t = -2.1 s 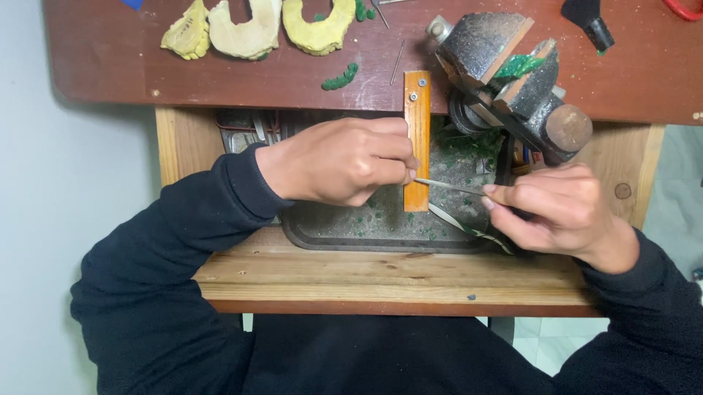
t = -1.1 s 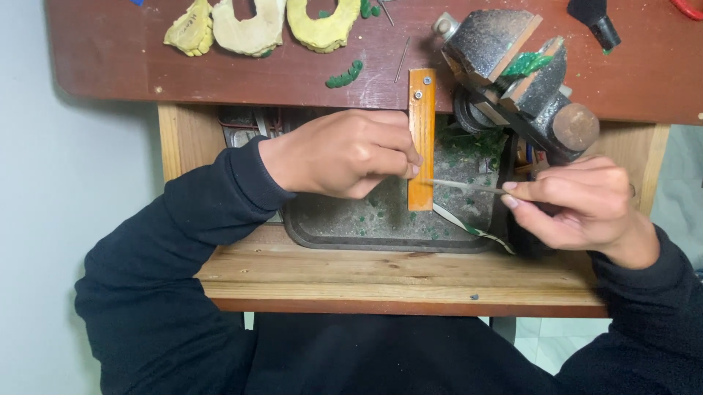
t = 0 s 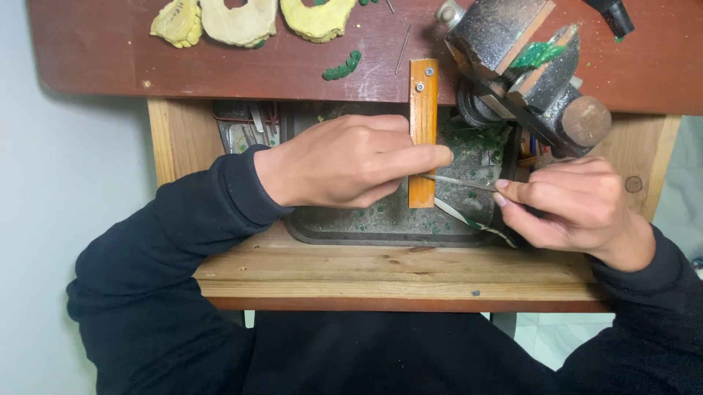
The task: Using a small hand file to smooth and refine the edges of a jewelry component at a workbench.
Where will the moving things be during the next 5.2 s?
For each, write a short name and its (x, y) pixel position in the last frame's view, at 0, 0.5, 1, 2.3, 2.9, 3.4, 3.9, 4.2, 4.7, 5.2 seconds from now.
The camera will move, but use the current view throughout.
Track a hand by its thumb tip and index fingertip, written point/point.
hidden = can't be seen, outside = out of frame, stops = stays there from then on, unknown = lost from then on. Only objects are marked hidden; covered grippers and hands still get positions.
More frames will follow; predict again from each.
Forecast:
small metal hand file: (476, 185) (471, 185) (473, 185) (475, 183) (479, 182) (474, 183) (469, 182) (500, 191) (539, 175) (588, 183)
silver teeth grill jewelry piece: hidden hidden hidden hidden hidden hidden hidden (419, 164) (399, 145) hidden
left hand: (406, 161)/(443, 154) (404, 163)/(443, 152) (407, 166)/(446, 155) (400, 164)/(442, 155) (402, 163)/(441, 155) (400, 164)/(438, 159) (400, 163)/(439, 158) (405, 150)/(422, 157) (414, 165)/(419, 134) (381, 164)/(377, 183)
right hand: (498, 193)/(507, 193) (492, 194)/(501, 195) (493, 194)/(501, 194) (496, 191)/(505, 187) (503, 189)/(515, 190) (497, 190)/(505, 189) (489, 191)/(498, 188) (525, 193)/(532, 182) (561, 182)/(571, 171) (604, 194)/(606, 168)

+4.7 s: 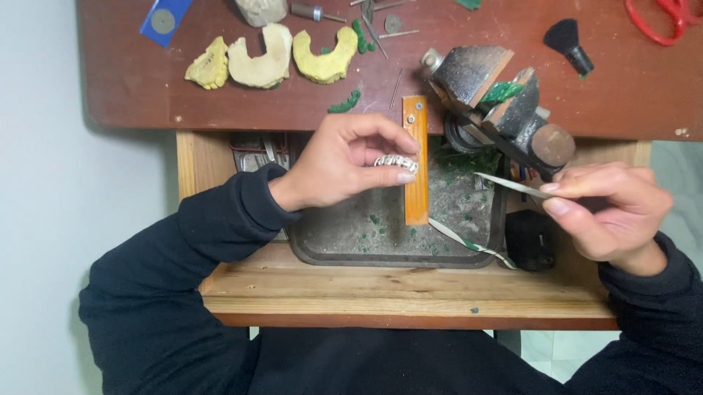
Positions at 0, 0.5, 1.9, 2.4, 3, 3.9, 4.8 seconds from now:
small metal hand file: (527, 190) (573, 197) (601, 177) (567, 205) (553, 181) (479, 196) (469, 193)
silver teeth grill jewelry piece: (397, 161) hidden (373, 95) (373, 95) (373, 95) (396, 173) (396, 178)
left hand: (410, 179)/(414, 151) (381, 179)/(377, 196) (341, 70)/(311, 60) (333, 61)/(305, 46) (368, 90)/(356, 66) (416, 186)/(414, 176) (411, 192)/(409, 182)
right hand: (548, 196)/(556, 186) (588, 207)/(588, 183) (599, 187)/(628, 170) (577, 217)/(594, 200) (574, 186)/(583, 174) (503, 199)/(509, 197) (492, 195)/(501, 199)

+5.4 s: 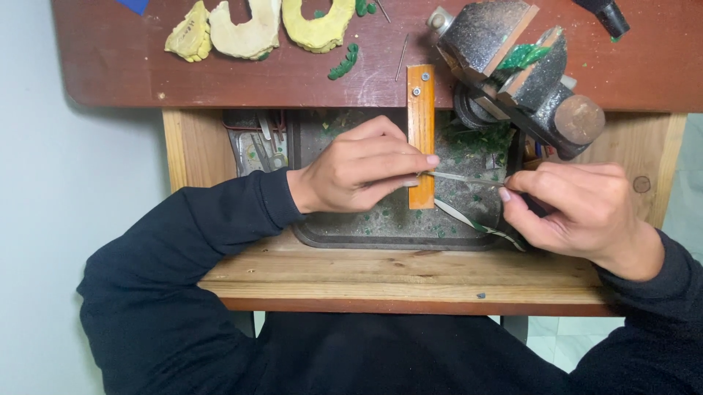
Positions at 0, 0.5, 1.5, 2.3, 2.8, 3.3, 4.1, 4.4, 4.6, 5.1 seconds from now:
small metal hand file: (481, 181) (470, 185) (473, 183) (473, 181) (473, 186) (475, 192) (475, 192) (469, 189) (476, 185) (473, 181)
silver teeth grill jewelry piece: (415, 174) (412, 173) (409, 165) (412, 166) (402, 164) (396, 178) (399, 169) (402, 166) (403, 163) (405, 158)
left hand: (421, 179)/(435, 162) (421, 181)/(434, 162) (418, 190)/(423, 171) (423, 186)/(432, 151) (407, 189)/(420, 179) (419, 190)/(421, 174) (416, 181)/(426, 144) (419, 182)/(428, 144) (420, 181)/(429, 144) (416, 176)/(425, 138)
right hand: (507, 183)/(514, 189) (492, 185)/(503, 191) (493, 184)/(506, 189) (492, 184)/(505, 186) (491, 190)/(503, 191) (492, 200)/(509, 204) (493, 201)/(513, 209) (486, 198)/(505, 204) (495, 192)/(514, 199) (492, 187)/(510, 192)

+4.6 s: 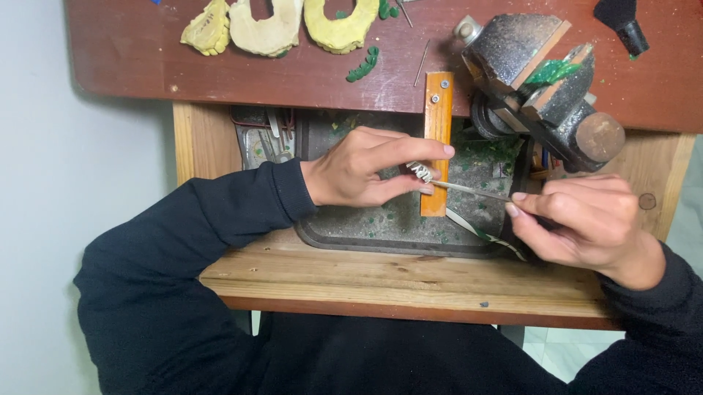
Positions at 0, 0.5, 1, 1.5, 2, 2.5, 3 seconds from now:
small metal hand file: (489, 194) (485, 190) (482, 189) (480, 189) (496, 195) (500, 191) (502, 188)
silver teeth grill jewelry piece: (420, 170) (421, 164) (422, 162) (425, 163) (424, 177) (406, 175) (415, 178)
left hand: (433, 188)/(446, 152) (428, 183)/(442, 145) (429, 179)/(443, 144) (430, 181)/(445, 147) (429, 194)/(442, 165) (435, 192)/(423, 179) (436, 188)/(431, 177)
right hand: (508, 202)/(526, 211) (505, 197)/(522, 203) (498, 196)/(516, 202) (499, 196)/(514, 202) (521, 200)/(538, 206) (524, 198)/(539, 201) (525, 196)/(537, 195)

